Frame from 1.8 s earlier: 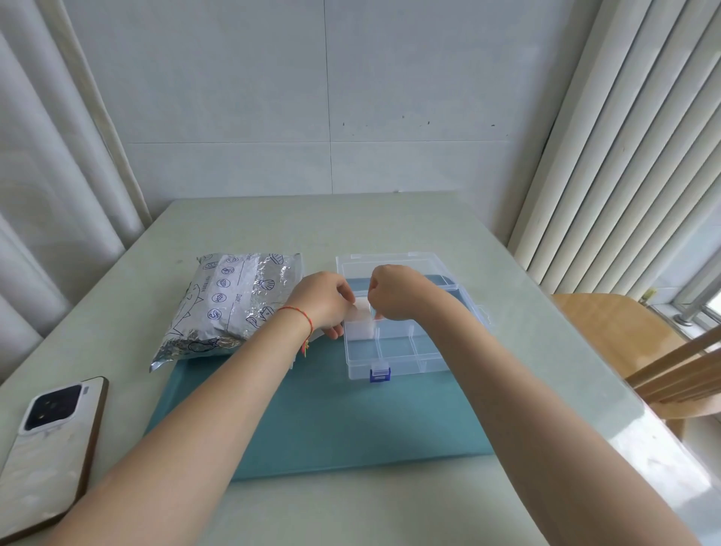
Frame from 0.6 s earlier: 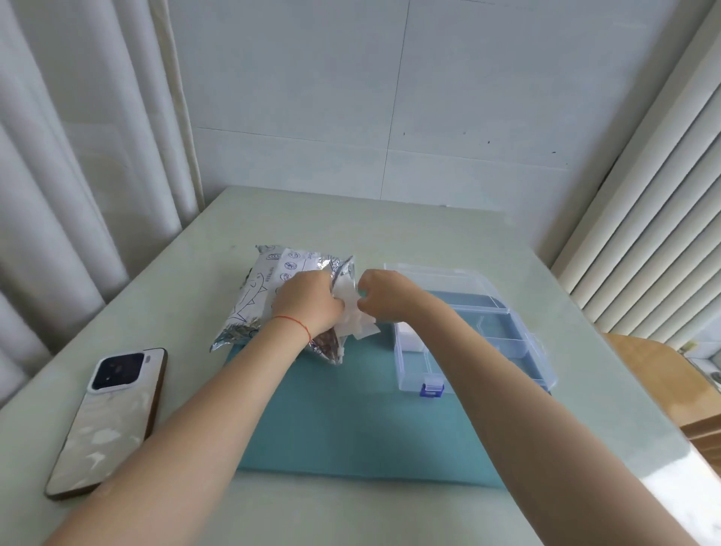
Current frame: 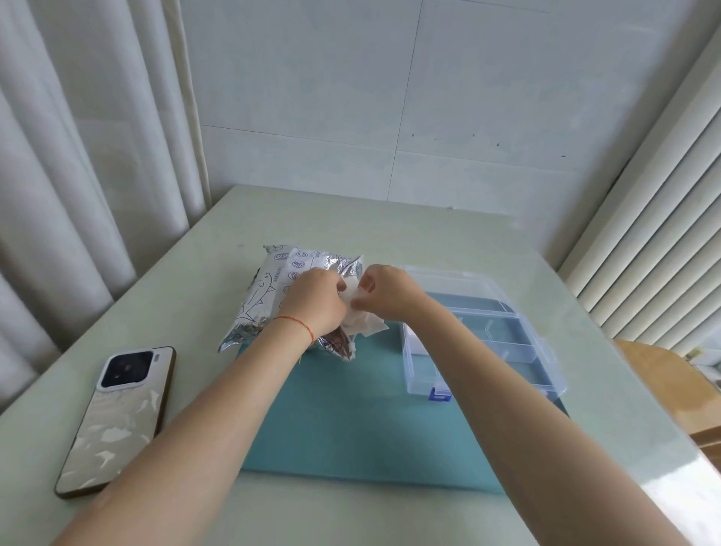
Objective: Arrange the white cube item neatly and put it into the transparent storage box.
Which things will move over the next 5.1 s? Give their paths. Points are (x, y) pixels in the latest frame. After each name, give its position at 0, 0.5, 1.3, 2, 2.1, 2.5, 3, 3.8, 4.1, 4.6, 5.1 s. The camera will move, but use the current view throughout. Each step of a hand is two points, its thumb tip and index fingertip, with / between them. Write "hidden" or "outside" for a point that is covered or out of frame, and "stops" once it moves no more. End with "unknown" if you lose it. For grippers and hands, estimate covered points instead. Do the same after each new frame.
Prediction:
stack of white cotton pads: (353, 296) (350, 297) (390, 261) (392, 259) (377, 262) (396, 277) (399, 286) (393, 275) (391, 265) (393, 263) (398, 263)
left hand: (329, 290)/(342, 282) (326, 297)/(336, 294) (367, 246)/(361, 275) (375, 250)/(382, 254) (371, 251)/(376, 255) (384, 262)/(396, 271) (384, 270)/(391, 280) (383, 270)/(391, 268) (376, 260)/(378, 249) (375, 261)/(389, 260) (381, 269)/(386, 266)
right hand: (356, 298)/(362, 287) (359, 300)/(356, 295) (399, 255)/(403, 257) (431, 248)/(429, 249) (447, 245)/(446, 244) (405, 264)/(408, 262) (404, 267)/(406, 268) (410, 260)/(414, 261) (403, 266)/(401, 271) (413, 266)/(416, 254) (411, 258)/(411, 255)

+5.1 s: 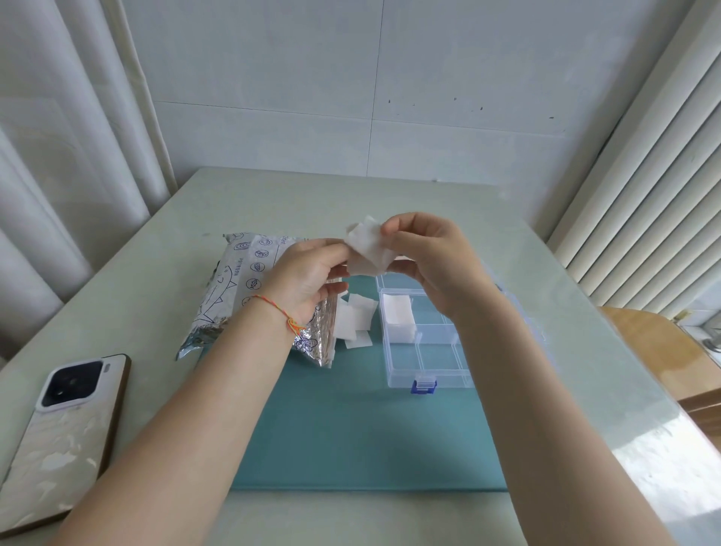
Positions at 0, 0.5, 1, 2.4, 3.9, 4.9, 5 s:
stack of white cotton pads: (368, 247) (368, 243) (370, 246) (331, 269) (344, 273) (438, 308) (438, 312)
left hand: (354, 253)/(358, 250) (354, 256)/(361, 246) (357, 249)/(369, 249) (339, 236)/(346, 244) (351, 227)/(359, 245) (403, 295)/(414, 300) (405, 299)/(413, 302)
right hand: (385, 239)/(383, 237) (393, 244)/(392, 230) (387, 244)/(387, 232) (337, 290)/(342, 256) (361, 254)/(377, 218) (451, 303)/(436, 301) (449, 303)/(436, 303)

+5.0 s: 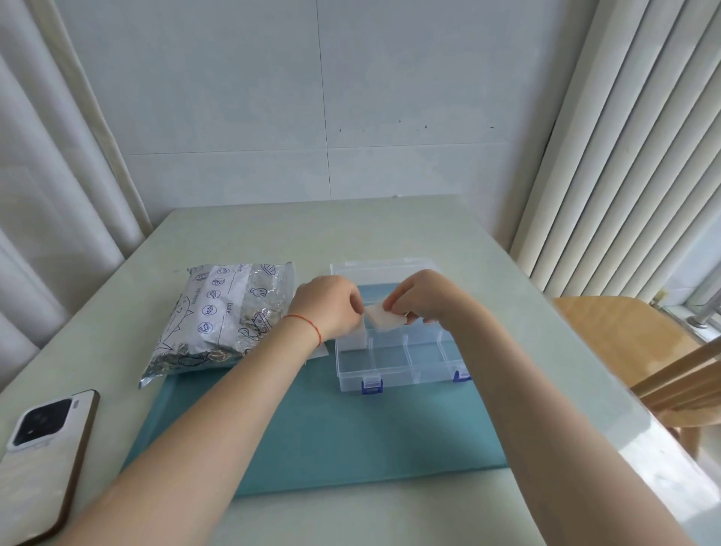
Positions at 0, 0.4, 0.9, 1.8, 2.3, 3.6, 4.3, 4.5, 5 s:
stack of white cotton pads: (384, 316) (381, 329) (388, 335) hidden hidden (372, 326) stops
stack of white cotton pads: (298, 334) (298, 334) (298, 334) (298, 334) (287, 329) (312, 260) (322, 256) (320, 250) (301, 252)
left hand: (354, 308)/(363, 309) (356, 309)/(368, 308) (382, 305)/(361, 325) (291, 299)/(275, 290) (265, 310)/(252, 317) (297, 264)/(298, 262) (301, 276)/(299, 263) (292, 279)/(297, 262) (295, 270)/(305, 260)
right hand: (396, 307)/(386, 309) (393, 317)/(390, 318) (390, 313)/(390, 328) (315, 307)/(313, 313) (306, 338)/(310, 312) (337, 263)/(336, 257) (353, 257)/(351, 249) (344, 253)/(341, 240) (320, 263)/(321, 251)

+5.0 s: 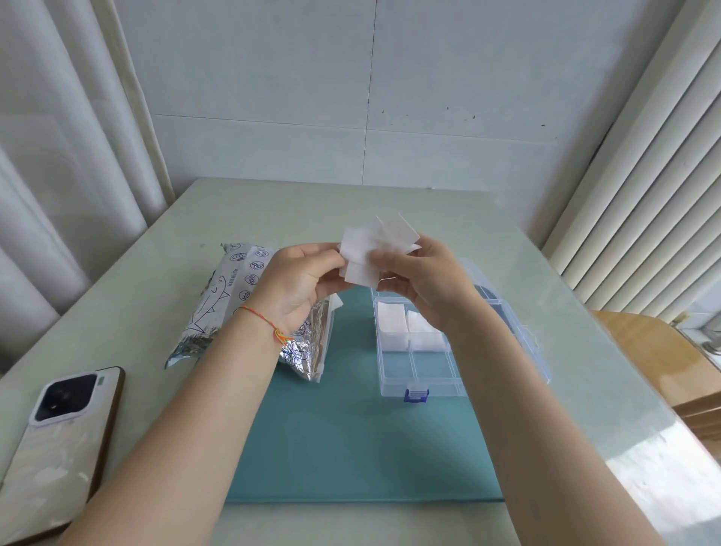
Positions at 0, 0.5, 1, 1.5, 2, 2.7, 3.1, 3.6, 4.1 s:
stack of white cotton pads: (373, 249) (369, 257) (352, 256) (371, 294) (369, 292) (368, 283) (367, 277) (366, 273) (365, 251)
left hand: (342, 262)/(356, 252) (353, 258)/(363, 252) (332, 255)/(342, 256) (369, 275)/(381, 284) (364, 277)/(382, 283) (369, 297)/(381, 286) (370, 295)/(382, 280) (367, 286)/(374, 268) (354, 278)/(365, 255)
right hand: (373, 257)/(371, 244) (369, 249)/(371, 244) (406, 233)/(404, 236) (372, 269)/(360, 253) (371, 268)/(363, 257) (363, 269)/(370, 255) (372, 262)/(370, 255) (382, 260)/(377, 250) (387, 245)/(388, 246)

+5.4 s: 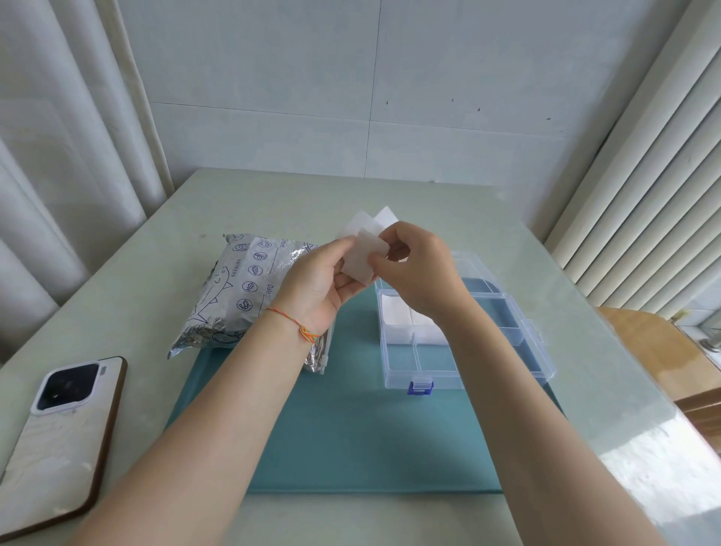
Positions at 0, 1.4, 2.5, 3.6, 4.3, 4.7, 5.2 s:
stack of white cotton pads: (365, 244) (364, 272) (372, 264) (363, 251) (370, 231) (370, 239) (366, 242)
left hand: (353, 240)/(367, 240) (368, 248)/(373, 257) (351, 258)/(371, 265) (351, 246)/(361, 247) (365, 239)/(358, 238) (372, 241)/(370, 246) (369, 237)/(365, 249)
right hand: (375, 256)/(378, 253) (376, 271)/(374, 266) (386, 250)/(380, 245) (359, 265)/(375, 253) (365, 252)/(385, 256) (364, 264)/(385, 261) (361, 262)/(379, 260)

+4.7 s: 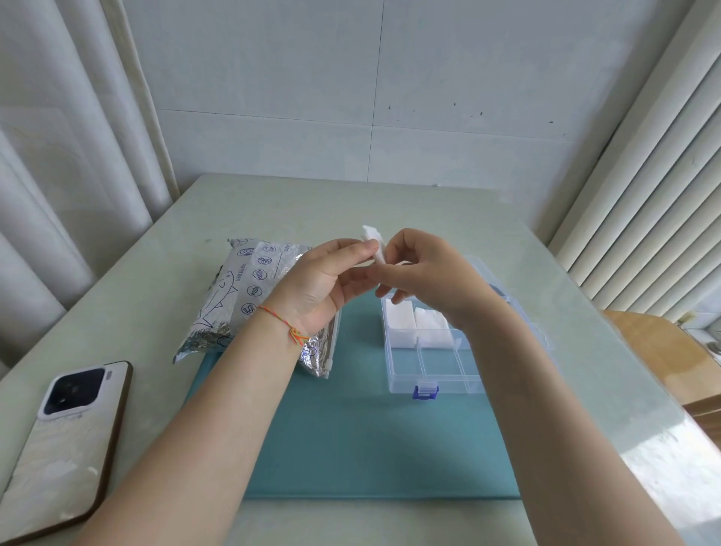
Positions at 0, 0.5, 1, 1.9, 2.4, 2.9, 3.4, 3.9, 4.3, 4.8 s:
stack of white cotton pads: (374, 243) (371, 246) (370, 259) (376, 260) (377, 259) (377, 261) (401, 262) (451, 266) (438, 314) (435, 325)
left hand: (376, 245)/(374, 250) (373, 241)/(370, 253) (369, 248)/(377, 257) (365, 242)/(386, 248) (371, 246)/(390, 254) (372, 247)/(389, 254) (398, 264)/(415, 268) (442, 261)/(437, 263) (412, 306)/(423, 303) (418, 311)/(423, 323)
right hand: (368, 268)/(389, 265) (365, 266)/(383, 264) (355, 287)/(377, 278) (357, 282)/(381, 262) (354, 290)/(387, 264) (354, 292)/(386, 270) (381, 282)/(403, 269) (461, 265)/(475, 260) (449, 307)/(455, 303) (445, 319)/(444, 309)

